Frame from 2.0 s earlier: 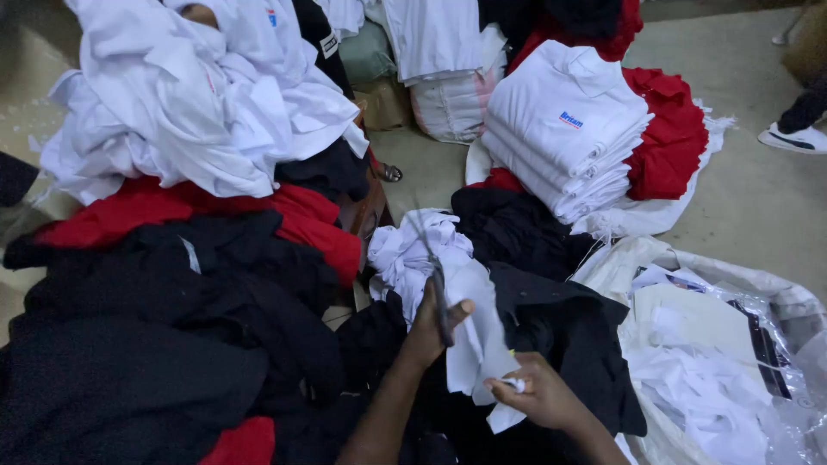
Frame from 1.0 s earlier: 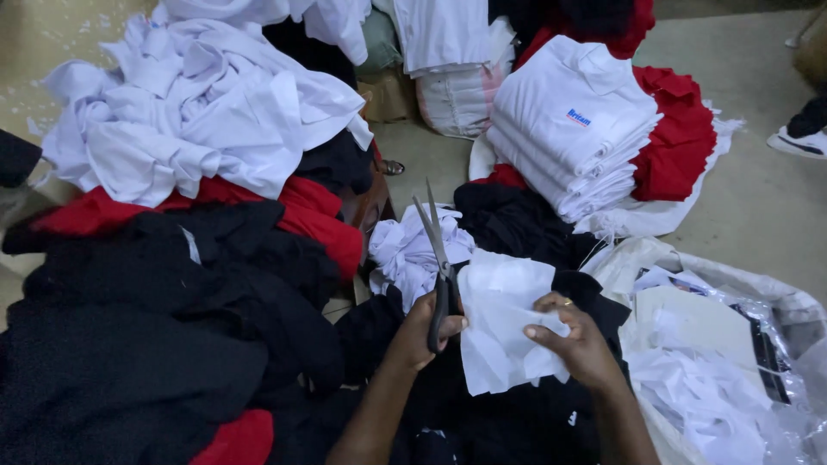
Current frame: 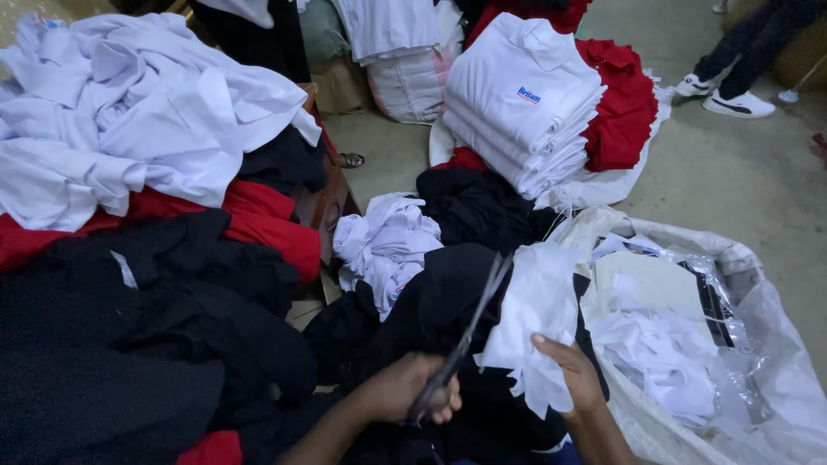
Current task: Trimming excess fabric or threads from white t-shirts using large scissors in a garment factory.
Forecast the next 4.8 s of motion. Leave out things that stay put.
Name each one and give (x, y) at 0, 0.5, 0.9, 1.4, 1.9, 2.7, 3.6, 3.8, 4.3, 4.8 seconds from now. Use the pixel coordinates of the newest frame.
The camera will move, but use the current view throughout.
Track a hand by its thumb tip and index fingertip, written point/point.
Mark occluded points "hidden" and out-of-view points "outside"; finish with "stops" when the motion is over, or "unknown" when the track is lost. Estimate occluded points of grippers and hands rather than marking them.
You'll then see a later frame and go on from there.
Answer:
large black-handled scissors: (461, 349) (433, 409) (461, 400) (468, 396) (477, 371) (421, 374) (442, 415) (445, 419) (432, 390) (470, 393)
black polo shirt: (465, 310) (447, 322) (452, 323) (452, 322) (448, 318) (474, 312) (461, 322) (464, 321) (477, 320) (470, 319)
white embroidery backing sheet: (536, 323) (516, 327) (531, 343) (530, 347) (530, 352) (516, 384) (506, 404) (509, 404) (511, 406) (510, 393)
left hand: (452, 398)/(454, 395) outside outside (463, 460)/(468, 463) (476, 418)/(453, 422) (362, 387)/(364, 368) outside/(410, 461) outside (377, 418)/(384, 410) (452, 461)/(454, 452)
right hand: (540, 343)/(535, 340) (512, 357)/(520, 326) (528, 382)/(528, 355) (522, 410)/(519, 382) (509, 420)/(509, 389) (549, 343)/(510, 349) (507, 398)/(512, 384) (510, 399)/(519, 381) (521, 385)/(525, 364) (519, 413)/(511, 399)

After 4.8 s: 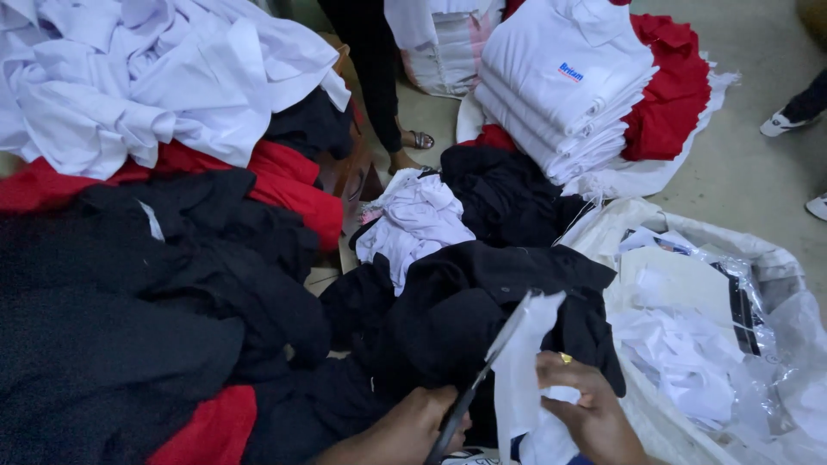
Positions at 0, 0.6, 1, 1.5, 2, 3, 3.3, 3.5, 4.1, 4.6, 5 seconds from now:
large black-handled scissors: (485, 371) (450, 382) (466, 401) (487, 398) (474, 386) (466, 405) (475, 405) (482, 400) (469, 376) (443, 423) (455, 415)
black polo shirt: (491, 297) (498, 300) (494, 301) (490, 302) (490, 296) (486, 303) (487, 303) (494, 304) (503, 302) (506, 313) (500, 312)
white embroidery backing sheet: (527, 375) (526, 399) (544, 398) (540, 401) (548, 393) (544, 396) (546, 402) (541, 406) (549, 426) (537, 443) (501, 445)
left hand: (463, 435)/(465, 426) (389, 389)/(394, 377) (426, 446)/(424, 439) (441, 440)/(439, 430) (417, 389)/(432, 369) outside/(420, 451) (436, 458)/(427, 444) (446, 441)/(442, 437) (411, 380)/(421, 360) (390, 447)/(400, 436) (409, 458)/(404, 461)
right hand: (535, 395)/(529, 381) (509, 360)/(521, 374) (534, 379)/(534, 369) (522, 398)/(545, 369) (591, 333)/(544, 352) (533, 381)/(533, 377) (533, 393)/(547, 388) (523, 405)/(567, 423) (559, 376)/(531, 373) (535, 404)/(530, 398) (505, 416)/(504, 410)

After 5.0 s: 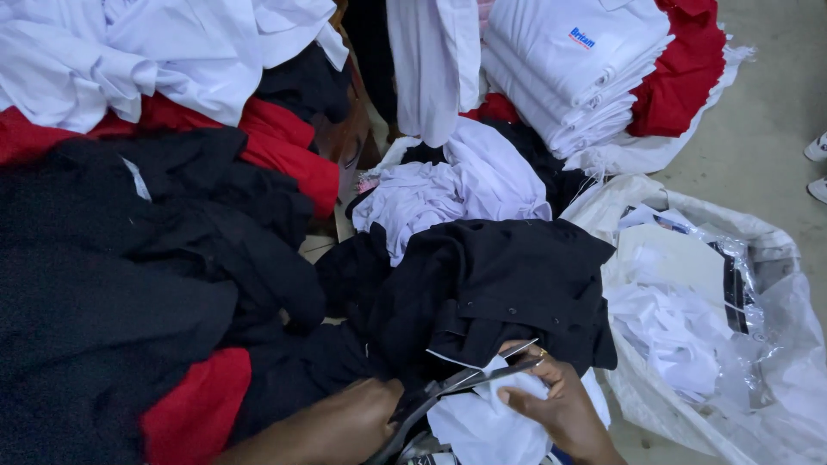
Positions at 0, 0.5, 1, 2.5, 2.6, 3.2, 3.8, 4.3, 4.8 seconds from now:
large black-handled scissors: (447, 386) (453, 380) (499, 300) (371, 237) (389, 234) (509, 245) (440, 227) (476, 262) (545, 308)
black polo shirt: (498, 287) (501, 284) (466, 279) (347, 264) stops
black polo shirt: hidden hidden (547, 292) (547, 292) (547, 292) (535, 285) (562, 294) (564, 302) (561, 309)
white embroidery backing sheet: (491, 416) (490, 413) (510, 411) (655, 320) (642, 322) hidden hidden hidden hidden
left hand: (400, 426)/(395, 429) (411, 421)/(410, 409) (492, 333)/(467, 305) (373, 275)/(364, 273) (394, 270)/(384, 268) (521, 301)/(511, 297) (474, 275)/(469, 265) (510, 299)/(487, 283) (532, 382)/(553, 354)
right hand: (497, 389)/(496, 383) (494, 386)/(491, 379) (528, 373)/(529, 358) (662, 321)/(670, 334) (608, 334)/(617, 333) (562, 273)/(584, 281) (510, 316)/(497, 330) (488, 320)/(508, 268) (525, 298)/(516, 296)

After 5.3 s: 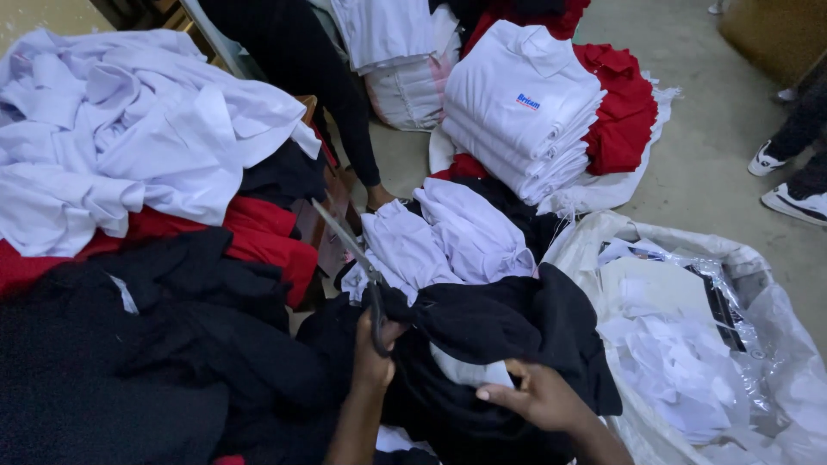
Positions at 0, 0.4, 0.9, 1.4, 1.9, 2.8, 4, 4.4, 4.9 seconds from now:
large black-handled scissors: (372, 275) (458, 315) (392, 277) (381, 286) (434, 294) (521, 325) (483, 406) (489, 396) (492, 385)
black polo shirt: (491, 342) (494, 339) (495, 340) (472, 362) (482, 367) (472, 323) (480, 326) stops
white embroidery backing sheet: (472, 371) (478, 375) (472, 380) (514, 295) (516, 287) (534, 317) (549, 344) (544, 352) (536, 364)
left hand: (409, 324)/(401, 308) (465, 369)/(459, 350) (415, 319)/(404, 321) (410, 295)/(400, 295) (464, 321)/(456, 314) (515, 365)/(506, 352) outside (475, 450)/(463, 443) (488, 437)/(478, 432)
right hand: (480, 392)/(479, 387) (468, 344)/(460, 349) (497, 388)/(483, 363) (522, 305)/(550, 279) (560, 270)/(550, 263) (519, 339)/(513, 348) (540, 352)/(529, 351) (527, 366)/(552, 393) (517, 381)/(570, 411)

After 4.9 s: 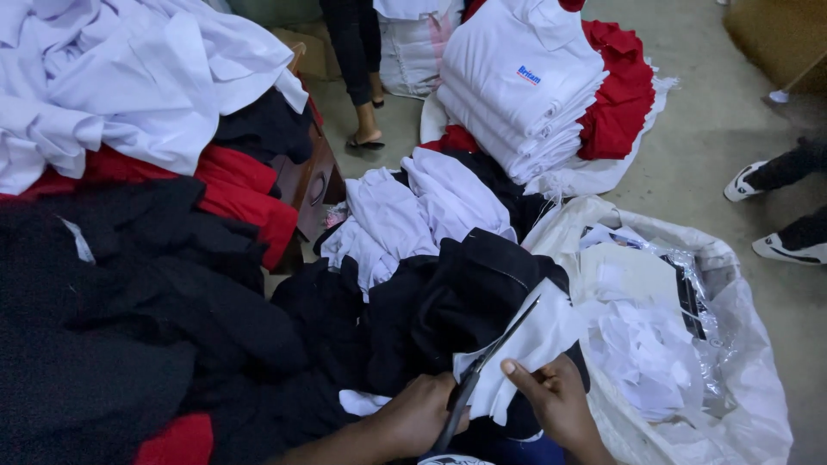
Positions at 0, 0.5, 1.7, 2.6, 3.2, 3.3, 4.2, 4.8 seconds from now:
large black-handled scissors: (477, 364) (464, 357) (443, 392) (439, 372) (423, 386) (421, 402) (462, 366) (452, 356)
black polo shirt: (472, 300) (472, 302) (473, 315) (462, 313) (444, 296) (440, 301) (454, 292) (459, 289)
white embroidery backing sheet: (523, 346) (504, 354) (515, 373) (550, 338) (514, 310) (537, 318) (539, 355) (507, 397)
left hand: (469, 415)/(458, 409) (444, 404)/(439, 398) (408, 442)/(397, 433) (392, 407)/(398, 396) (395, 444)/(391, 442) (385, 456)/(379, 451) (428, 414)/(422, 410) (420, 378)/(419, 376)
right hand: (502, 362)/(553, 394) (490, 363)/(536, 387) (486, 379)/(517, 399) (542, 310)/(533, 313) (498, 312)/(504, 302) (525, 315)/(525, 315) (519, 353)/(523, 363) (506, 378)/(505, 355)

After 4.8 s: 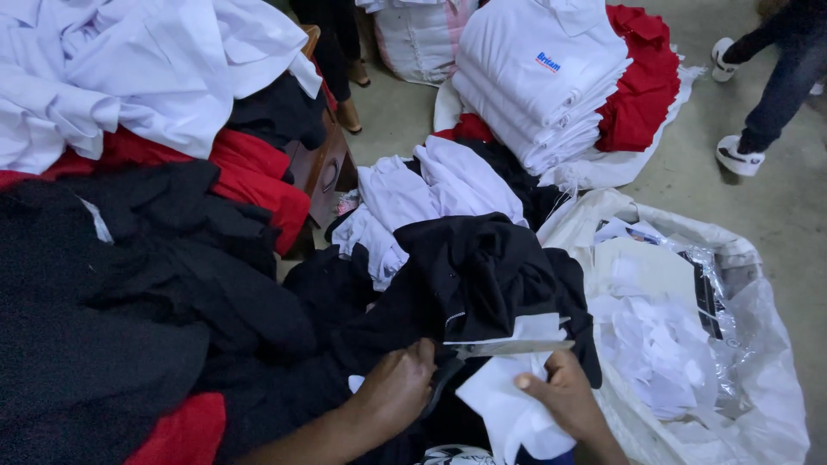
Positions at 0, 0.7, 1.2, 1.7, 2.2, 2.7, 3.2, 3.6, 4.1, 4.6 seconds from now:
large black-handled scissors: (463, 351) (444, 377) (467, 372) (500, 283) (282, 194) (303, 305) (394, 267) (488, 303) (391, 269) (370, 227)
black polo shirt: (472, 284) (464, 286) (471, 285) (453, 275) (328, 242) (318, 336) hidden hidden hidden hidden
black polo shirt: (521, 364) (521, 364) (521, 364) (521, 364) (521, 364) (521, 364) (521, 364) (575, 254) (500, 304) (485, 317)
white embroidery backing sheet: (517, 394) (467, 400) (478, 391) (504, 407) (569, 377) (599, 372) (648, 313) hidden hidden hidden
white embroidery backing sheet: hidden hidden hidden hidden hidden hidden hidden hidden (467, 371) (518, 299)
left hand: (430, 371)/(429, 369) (401, 421)/(401, 424) (444, 430)/(451, 415) (494, 311)/(476, 289) (275, 210)/(253, 208) (306, 295)/(293, 295) (394, 301)/(387, 296) (504, 354)/(499, 350) (430, 343)/(456, 309) (411, 255)/(403, 255)
right hand: (517, 375)/(516, 352) (477, 377)/(479, 377) (501, 388)/(485, 374) (522, 371)/(524, 358) (582, 349)/(594, 341) (650, 325)/(620, 344) (633, 308)/(668, 324) (533, 366)/(553, 377) (450, 381)/(448, 383) (542, 284)/(531, 281)

